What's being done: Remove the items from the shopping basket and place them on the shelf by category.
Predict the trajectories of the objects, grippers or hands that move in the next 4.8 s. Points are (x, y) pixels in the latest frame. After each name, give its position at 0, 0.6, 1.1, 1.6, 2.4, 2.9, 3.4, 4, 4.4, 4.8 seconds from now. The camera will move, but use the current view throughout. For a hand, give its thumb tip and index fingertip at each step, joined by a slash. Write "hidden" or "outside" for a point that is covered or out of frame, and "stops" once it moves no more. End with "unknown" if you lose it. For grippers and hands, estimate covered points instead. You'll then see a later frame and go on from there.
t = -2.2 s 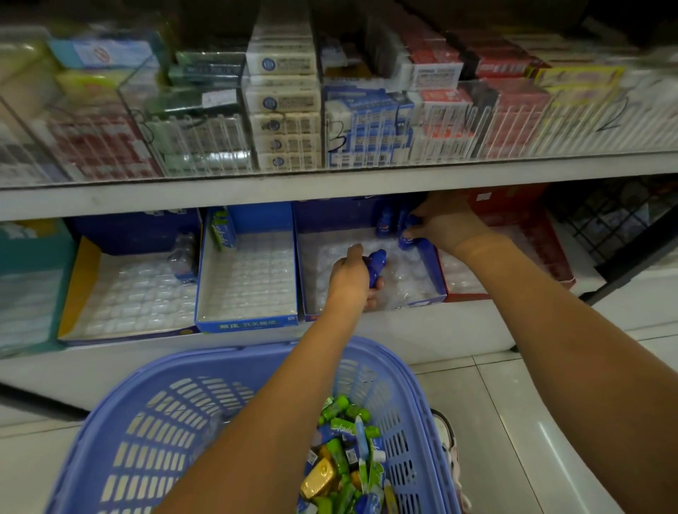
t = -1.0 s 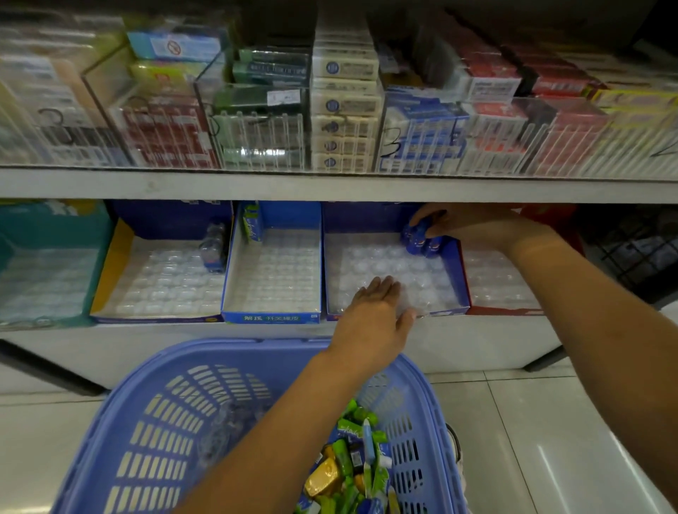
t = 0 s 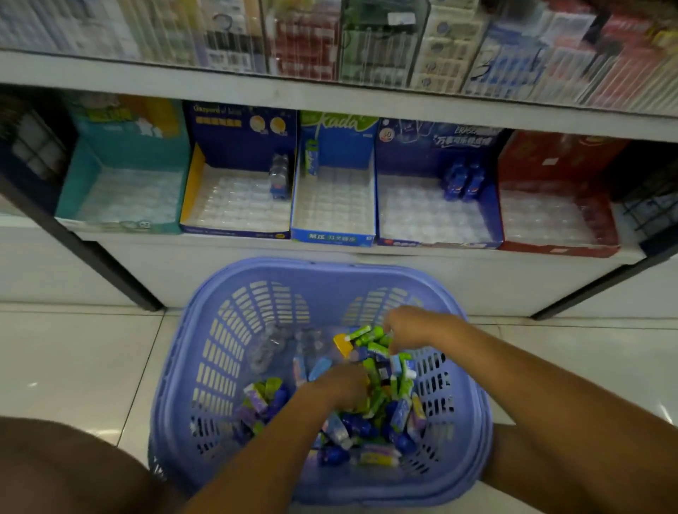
green bottle-shaped eraser: hidden hidden (381, 335) (397, 267) (393, 163) (384, 168) stops
green bottle-shaped eraser: hidden hidden hidden (369, 308) (382, 229) (384, 229) (382, 216) (404, 195) (401, 165) (399, 168)
left hand: (361, 387)/(359, 395) (352, 351)/(350, 351) (359, 342)/(360, 335) (365, 307)/(359, 307) (389, 220)/(385, 235) (391, 218)/(389, 240) (387, 209)/(393, 204) (409, 211)/(399, 184) (423, 265)/(419, 226) (420, 264)/(418, 224)
right hand: (389, 349)/(394, 336) (376, 343)/(377, 323) (394, 322)/(382, 324) (411, 259)/(397, 257) (384, 157)/(397, 166) (379, 157)/(385, 165) (383, 160)/(391, 159) (408, 192)/(403, 179) (402, 162)/(407, 166) (393, 169)/(399, 168)

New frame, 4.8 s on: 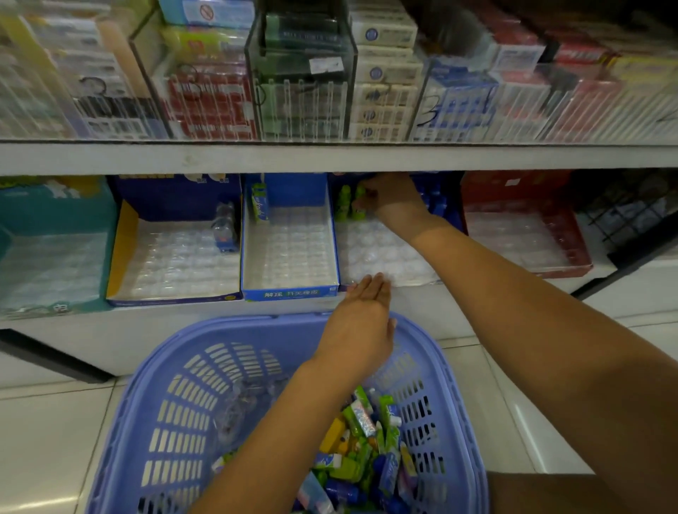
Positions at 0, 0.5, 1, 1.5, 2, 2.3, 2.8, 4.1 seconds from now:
green and blue Kada eraser: hidden hidden hidden hidden (351, 373) (322, 343) (314, 266) (259, 209)
green and blue Kada eraser: hidden hidden hidden hidden (330, 374) (306, 324) (244, 285) (252, 282)
green and blue Kada eraser: hidden hidden hidden hidden hidden (333, 376) (242, 315) (241, 302)
left hand: (392, 309)/(385, 265) (340, 446)/(342, 438) (317, 486)/(329, 464) (327, 478)/(327, 468) (336, 374)/(340, 374) (308, 341)/(338, 335) (250, 289)/(266, 285) (257, 287)/(261, 280)
right hand: (353, 203)/(360, 201) (354, 396)/(367, 390) (386, 433)/(371, 430) (397, 421)/(395, 423) (344, 381)/(337, 381) (311, 343)/(300, 343) (300, 262)/(295, 258) (261, 204)/(256, 192)

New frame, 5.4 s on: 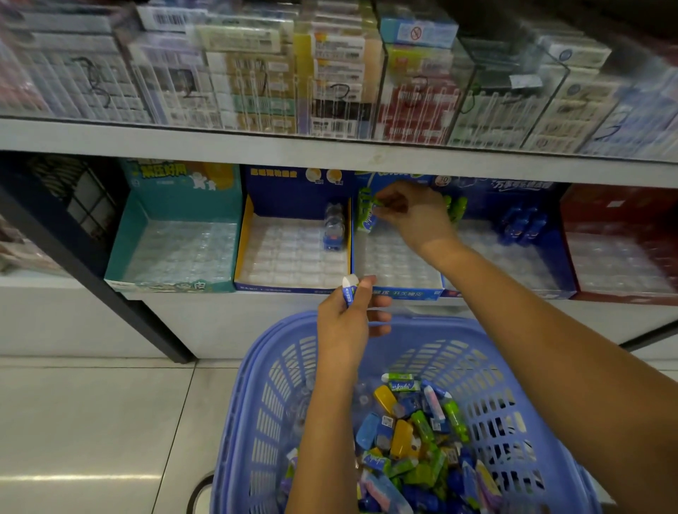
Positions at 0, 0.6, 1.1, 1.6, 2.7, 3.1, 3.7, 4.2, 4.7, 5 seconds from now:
green and blue Kada eraser: (351, 290) (366, 295) (381, 255) (367, 223) stops
green and blue Kada eraser: hidden hidden hidden hidden hidden hidden hidden (436, 457) (446, 310) (405, 227)
green and blue Kada eraser: hidden hidden hidden hidden hidden hidden hidden hidden (352, 347) (335, 327)
lime green flat oval case: hidden hidden hidden hidden hidden hidden hidden (389, 403) (376, 319) (350, 294)
left hand: (366, 279)/(378, 281) (347, 273)/(389, 283) (378, 270)/(391, 261) (401, 304)/(381, 266) (404, 471)/(404, 467) (392, 454)/(390, 453) (432, 453)/(431, 450) (403, 415)/(394, 421) (371, 322)/(385, 330) (349, 298)/(363, 306)
right hand: (376, 210)/(379, 201) (380, 229)/(371, 210) (396, 250)/(395, 239) (372, 215)/(375, 209) (422, 502)/(420, 470) (421, 481)/(420, 463) (435, 442)/(449, 443) (444, 465)/(449, 455) (461, 316)/(436, 301) (415, 220)/(405, 216)

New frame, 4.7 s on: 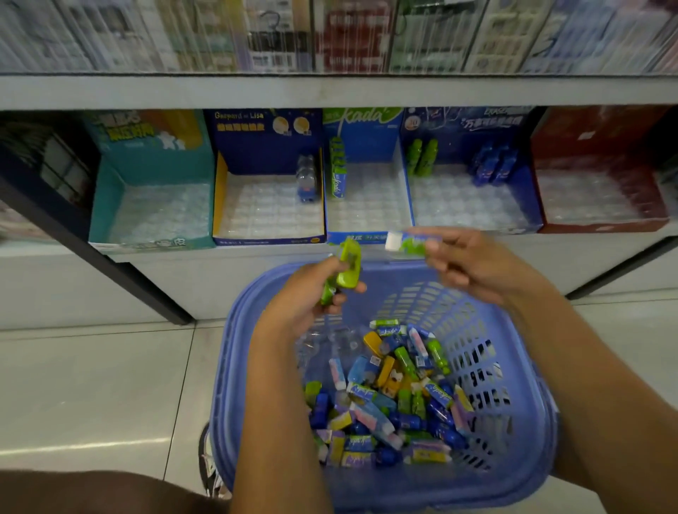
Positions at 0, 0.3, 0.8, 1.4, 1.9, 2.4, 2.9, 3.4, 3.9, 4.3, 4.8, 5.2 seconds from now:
green and blue Kada eraser: (408, 244) (368, 169) (343, 182) (338, 179) stops
green and blue Kada eraser: (329, 289) (311, 272) (294, 269) (293, 252) (338, 209) (338, 188) (340, 193) stops
lime green flat oval case: (350, 262) (322, 240) (300, 236) (278, 220) (285, 216) (292, 223) (291, 221) (272, 218) (166, 164) (126, 173) stops
left hand: (345, 265)/(359, 271) (322, 243)/(336, 250) (300, 241)/(314, 242) (269, 218)/(295, 210) (279, 217)/(304, 208) (291, 221)/(295, 225) (286, 217)/(288, 228) (260, 212)/(267, 223) (167, 207)/(169, 201) (190, 236)/(175, 218) (186, 236)/(180, 219) (215, 253)/(231, 277)
right hand: (423, 249)/(401, 238) (378, 162)/(369, 159) (348, 177)/(348, 158) (319, 227)/(324, 196) (344, 212)/(344, 202) (343, 184)/(347, 175) (343, 188)/(345, 177) (292, 241)/(274, 190) (165, 164)/(166, 138) (132, 164)/(130, 156) (128, 162)/(138, 152) (237, 235)/(253, 245)

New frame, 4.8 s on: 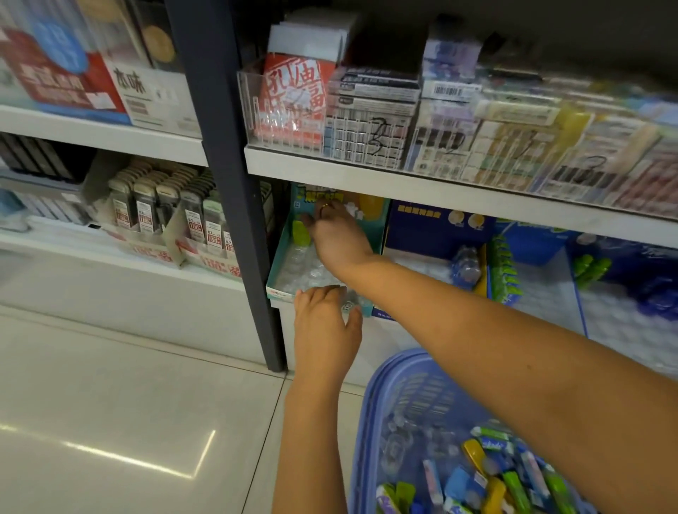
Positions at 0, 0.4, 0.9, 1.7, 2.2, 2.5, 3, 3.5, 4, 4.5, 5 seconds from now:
pink and pale blue eraser: hidden hidden hidden hidden (566, 431) (577, 396) (578, 297) (555, 252) (533, 249) (555, 258) (555, 258)
pink and pale blue eraser: hidden hidden hidden outside (556, 456) (568, 428) (517, 367) (531, 366) (539, 365) (533, 360) (558, 364)
green and blue Kada eraser: hidden hidden hidden hidden (495, 451) (500, 389) (462, 336) (481, 336) (487, 339) (476, 330) (489, 334)
left hand: (353, 301)/(345, 282) (391, 330)/(398, 357) outside outside/(464, 501) (527, 468)/(537, 477) (542, 399)/(568, 404) (509, 343)/(518, 354) (529, 342)/(536, 359) (535, 343)/(542, 356) (512, 341)/(529, 344) (568, 355)/(541, 343)
right hand: (310, 220)/(315, 212) (417, 317)/(429, 331) outside/(453, 511) outside (556, 448)/(541, 425) (556, 405)/(547, 374) (576, 295)/(581, 298) (568, 247)/(560, 244) (539, 241)/(534, 233) (540, 270)/(539, 267) (555, 341)/(554, 336)

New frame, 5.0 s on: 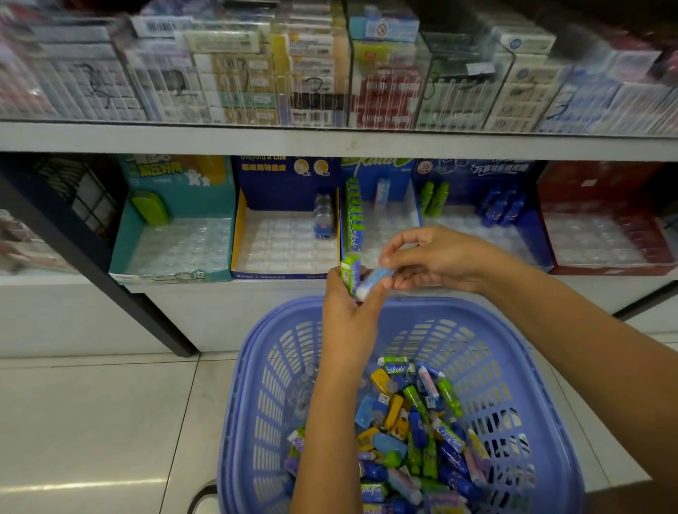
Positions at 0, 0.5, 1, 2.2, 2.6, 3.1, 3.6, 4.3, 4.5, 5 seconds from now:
pink and pale blue eraser: (373, 283) (384, 191) (384, 199) stops
green and blue Kada eraser: (351, 272) (333, 283) (343, 278) (356, 239) (357, 242) (357, 246) (357, 246) (357, 246) hidden hidden
clear and blue bottle-shaped eraser: hidden hidden hidden hidden hidden hidden (394, 384) (399, 329) (367, 246) (303, 198)
clear and blue eraser with barcode label: hidden hidden hidden hidden hidden hidden hidden (365, 354) (338, 314) (293, 278)
left hand: (385, 273)/(370, 269) (333, 271)/(351, 272) (334, 268)/(364, 265) (366, 285)/(359, 257) (366, 285)/(356, 256) (353, 314)/(351, 298) (374, 411)/(371, 413) (365, 365)/(355, 374) (340, 317)/(326, 337) (293, 279)/(294, 299)
right hand: (379, 264)/(381, 260) (388, 179)/(385, 178) (396, 203)/(386, 181) (364, 227)/(363, 219) (365, 233)/(366, 225) (370, 313)/(385, 319) (408, 392)/(388, 373) (398, 336)/(381, 319) (368, 248)/(360, 229) (305, 196)/(300, 184)

